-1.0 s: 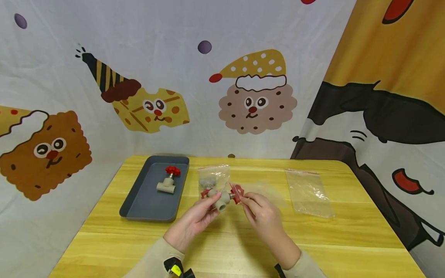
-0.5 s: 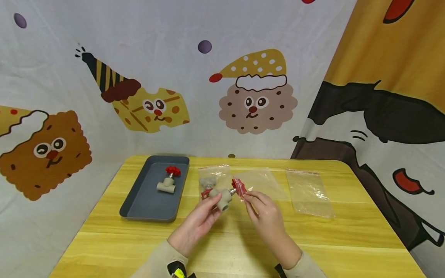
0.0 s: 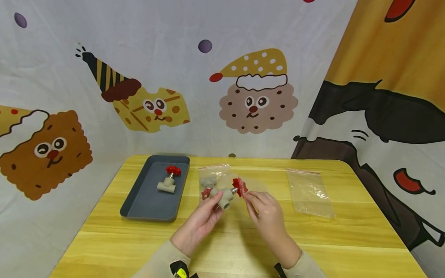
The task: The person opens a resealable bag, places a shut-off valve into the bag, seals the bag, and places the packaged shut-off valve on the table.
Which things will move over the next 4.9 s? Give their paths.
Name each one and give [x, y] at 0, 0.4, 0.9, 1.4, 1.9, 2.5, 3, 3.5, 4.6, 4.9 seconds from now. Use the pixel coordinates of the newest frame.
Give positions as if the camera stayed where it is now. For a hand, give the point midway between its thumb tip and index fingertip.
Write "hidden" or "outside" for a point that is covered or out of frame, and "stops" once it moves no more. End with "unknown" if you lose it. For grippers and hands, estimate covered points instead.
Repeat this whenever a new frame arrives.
gray shut-off valve with red handwheel: [231, 194] [232, 196] [234, 197] [238, 204] [242, 204] [241, 202] [243, 201] [247, 201] [254, 209] [252, 211]
clear resealable plastic bag: [263, 188] [260, 191] [260, 191] [253, 206] [251, 206] [247, 205] [247, 204] [249, 204] stops
left hand: [224, 192] [226, 193] [230, 195] [229, 198] [234, 202] [232, 206] [232, 205] [233, 206] [232, 204] [231, 202]
right hand: [246, 198] [242, 200] [236, 204] [243, 198] [251, 193] [257, 188] [257, 186] [262, 184] [267, 183] [267, 183]

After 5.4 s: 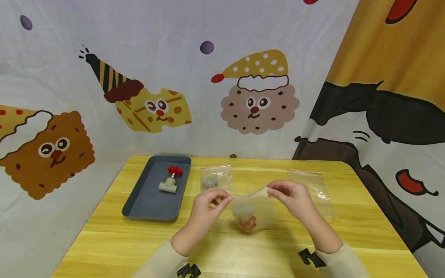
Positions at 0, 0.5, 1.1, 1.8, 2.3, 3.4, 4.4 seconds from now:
gray shut-off valve with red handwheel: [245, 216] [242, 218] [244, 216] [255, 212] [261, 212] stops
left hand: [234, 200] [234, 199] [233, 199] [235, 202] [238, 200] [255, 197] [255, 197]
right hand: [269, 190] [270, 193] [270, 191] [271, 185] [266, 190] [256, 196] [256, 195]

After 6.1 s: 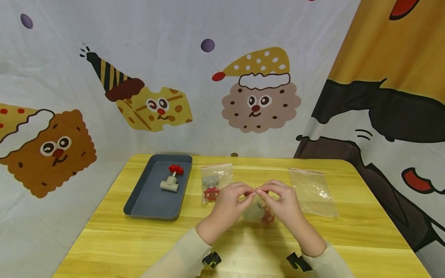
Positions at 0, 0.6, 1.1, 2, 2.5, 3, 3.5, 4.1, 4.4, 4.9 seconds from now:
left hand: [257, 195] [255, 197] [248, 201] [237, 207] [237, 204] [237, 202] [238, 202] [238, 202] [238, 202] [252, 191]
right hand: [258, 193] [260, 192] [265, 188] [274, 182] [274, 182] [273, 181] [275, 181] [275, 181] [272, 181] [266, 187]

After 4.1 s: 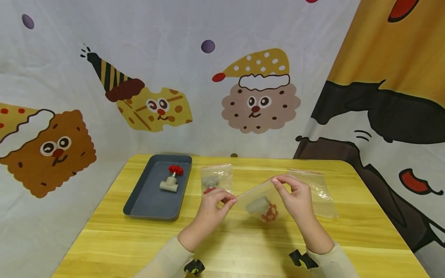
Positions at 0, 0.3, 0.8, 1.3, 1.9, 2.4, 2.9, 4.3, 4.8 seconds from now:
gray shut-off valve with red handwheel: [263, 208] [265, 209] [260, 212] [258, 213] [257, 214] [256, 214] [257, 214] stops
clear resealable plastic bag: [260, 202] [260, 203] [256, 206] [256, 208] [255, 209] [255, 210] [256, 208] [258, 205] [257, 204]
left hand: [238, 202] [238, 202] [252, 192] [259, 193] [259, 192] [259, 193] [257, 195] [240, 202] [234, 203]
right hand: [274, 181] [272, 182] [266, 188] [264, 189] [262, 191] [261, 190] [266, 188] [272, 183] [274, 182]

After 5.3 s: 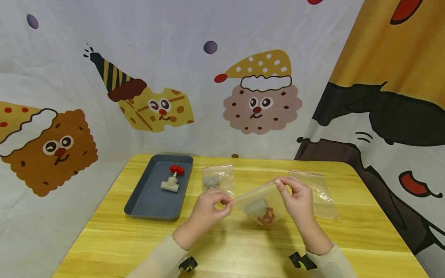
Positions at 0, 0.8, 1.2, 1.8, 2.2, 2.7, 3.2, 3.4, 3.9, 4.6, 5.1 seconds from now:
gray shut-off valve with red handwheel: [260, 211] [263, 209] [266, 208] [265, 207] [260, 205] [255, 201] [253, 200] [253, 197] [253, 194] stops
clear resealable plastic bag: [259, 205] [259, 203] [262, 202] [260, 201] [256, 198] [252, 194] [251, 191] [252, 188] [253, 185] stops
left hand: [233, 205] [225, 197] [182, 188] [126, 202] [126, 206] stops
right hand: [277, 182] [274, 182] [276, 181] [273, 180] [269, 177] [262, 174] [257, 167] [256, 161] [251, 154] [253, 156] [254, 182]

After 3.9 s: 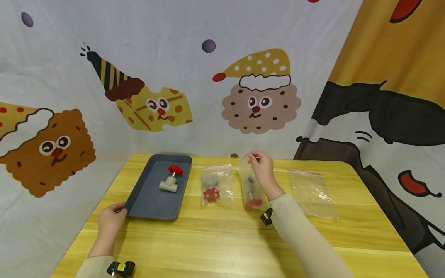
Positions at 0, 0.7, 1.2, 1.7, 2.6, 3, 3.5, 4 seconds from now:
right hand: [250, 154] [252, 156] [253, 182] [257, 185] [263, 186] [271, 186] [283, 183] [316, 185]

